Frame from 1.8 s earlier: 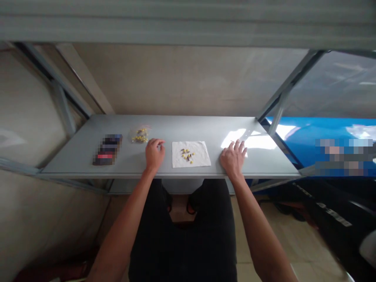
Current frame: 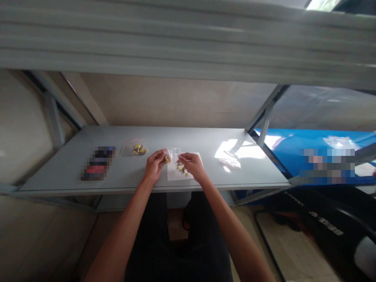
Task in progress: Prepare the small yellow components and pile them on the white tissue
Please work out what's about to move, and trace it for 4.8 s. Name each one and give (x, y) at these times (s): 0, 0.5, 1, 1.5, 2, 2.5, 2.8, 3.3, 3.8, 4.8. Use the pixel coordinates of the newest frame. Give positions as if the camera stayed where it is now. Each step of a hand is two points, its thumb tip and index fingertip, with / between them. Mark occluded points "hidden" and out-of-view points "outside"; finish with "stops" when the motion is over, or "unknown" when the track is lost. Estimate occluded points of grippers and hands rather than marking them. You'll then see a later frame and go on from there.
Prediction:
left hand: (167, 153)/(166, 151) (164, 153)/(161, 152) (167, 154)/(167, 160) (165, 154)/(166, 160) (170, 156)/(169, 160) (171, 159)/(169, 165) (168, 159)/(167, 165) (168, 153)/(166, 150) (170, 156)/(169, 152) (171, 153)/(170, 150)
right hand: (180, 157)/(180, 158) (171, 158)/(174, 161) (172, 161)/(172, 163) (174, 156)/(170, 160) (174, 158)/(171, 162) (180, 153)/(177, 156) (178, 151)/(176, 154) (183, 149)/(184, 151) (189, 154)/(184, 150) (187, 157)/(186, 159)

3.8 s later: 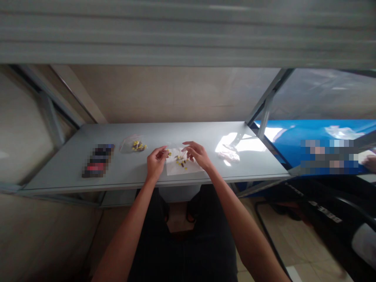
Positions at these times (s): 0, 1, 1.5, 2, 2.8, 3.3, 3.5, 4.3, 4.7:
small clear zip bag: (175, 153) (175, 152) (177, 150) (183, 145) (228, 148) hidden hidden hidden hidden
small clear zip bag: hidden hidden hidden hidden hidden hidden (136, 146) (162, 148) (170, 149)
left hand: (169, 151)/(167, 147) (169, 148)/(168, 145) (171, 146)/(168, 143) (169, 160)/(171, 157) (165, 159)/(168, 159) (146, 153)/(149, 146) (137, 152)/(139, 146) (156, 148)/(154, 144) (165, 150)/(161, 148)
right hand: (187, 148)/(182, 145) (185, 151)/(185, 153) (185, 152)/(185, 152) (192, 147)/(192, 147) (234, 150)/(234, 147) (225, 154)/(226, 148) (225, 155)/(224, 148) (221, 156)/(216, 150) (181, 151)/(179, 152)

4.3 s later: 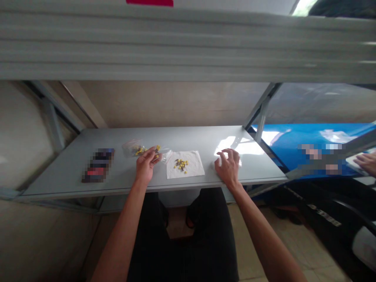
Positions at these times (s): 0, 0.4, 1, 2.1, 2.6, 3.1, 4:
small clear zip bag: (161, 154) (169, 154) (161, 159) (163, 160) (161, 157) (171, 155) (178, 156)
left hand: (155, 153)/(153, 149) (164, 155)/(160, 154) (161, 155)/(155, 152) (159, 162)/(158, 166) (158, 154)/(157, 154) (165, 153)/(163, 148) (173, 148)/(173, 146)
right hand: (219, 160)/(214, 155) (180, 156)/(178, 157) (170, 157)/(172, 160) (171, 156)/(168, 159) (172, 155)/(165, 144) (182, 153)/(180, 152) (187, 157)/(186, 151)

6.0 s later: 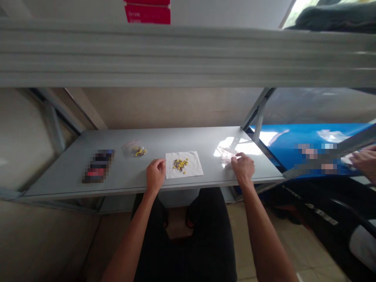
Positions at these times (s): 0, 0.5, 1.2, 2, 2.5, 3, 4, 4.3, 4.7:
small clear zip bag: hidden hidden hidden hidden (138, 151) (145, 150) (160, 162) (160, 165) (161, 165)
left hand: (163, 163)/(166, 162) (168, 165)/(167, 164) (170, 158)/(169, 159) (154, 159)/(157, 155) (143, 158)/(145, 154) (140, 152)/(138, 150) (162, 158)/(157, 154) (164, 162)/(163, 162) (164, 162)/(162, 165)
right hand: (234, 158)/(235, 156) (201, 161)/(201, 158) (196, 159)/(192, 157) (198, 159)/(195, 155) (202, 162)/(199, 157) (202, 161)/(198, 157) (168, 162)/(170, 166) (163, 166)/(166, 169) (166, 165)/(164, 170)

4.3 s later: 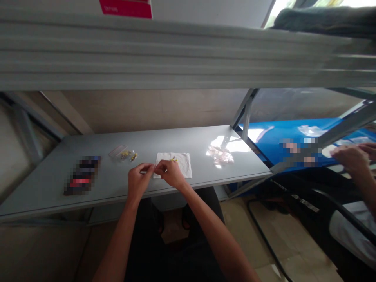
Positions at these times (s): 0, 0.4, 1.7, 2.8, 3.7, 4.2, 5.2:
small clear zip bag: (151, 169) (151, 169) (151, 167) (132, 163) (148, 161) (160, 160) (167, 158)
left hand: (155, 165)/(154, 166) (154, 165)/(153, 168) (153, 171)/(154, 176) (135, 163)/(136, 166) (149, 158)/(149, 158) (157, 159)/(154, 155) (162, 152)/(160, 147)
right hand: (154, 169)/(157, 173) (156, 169)/(156, 174) (159, 170)/(156, 177) (183, 168)/(179, 166) (161, 155)/(154, 155) (171, 155)/(167, 156) (175, 160)/(173, 159)

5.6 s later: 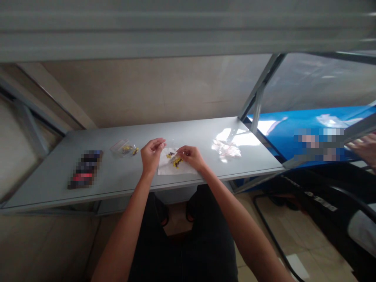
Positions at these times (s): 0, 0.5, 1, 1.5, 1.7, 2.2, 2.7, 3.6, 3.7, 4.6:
small clear zip bag: (170, 153) (171, 153) (172, 154) (176, 150) (189, 140) (222, 151) hidden hidden hidden hidden
small clear zip bag: hidden hidden hidden hidden hidden hidden (122, 147) (148, 149) (153, 151) (152, 160)
left hand: (164, 143)/(162, 140) (165, 147)/(165, 147) (170, 152)/(169, 151) (162, 155)/(164, 153) (162, 158)/(166, 156) (161, 159)/(165, 158) (140, 157)/(142, 149) (141, 152)/(142, 150) (145, 152)/(146, 152) (154, 157)/(154, 157)
right hand: (178, 154)/(177, 153) (178, 152)/(178, 153) (179, 151)/(178, 152) (186, 145)/(185, 145) (196, 144)/(194, 143) (229, 143)/(233, 135) (204, 149)/(198, 144) (183, 149)/(178, 144) (167, 152)/(164, 147) (157, 160)/(157, 164)

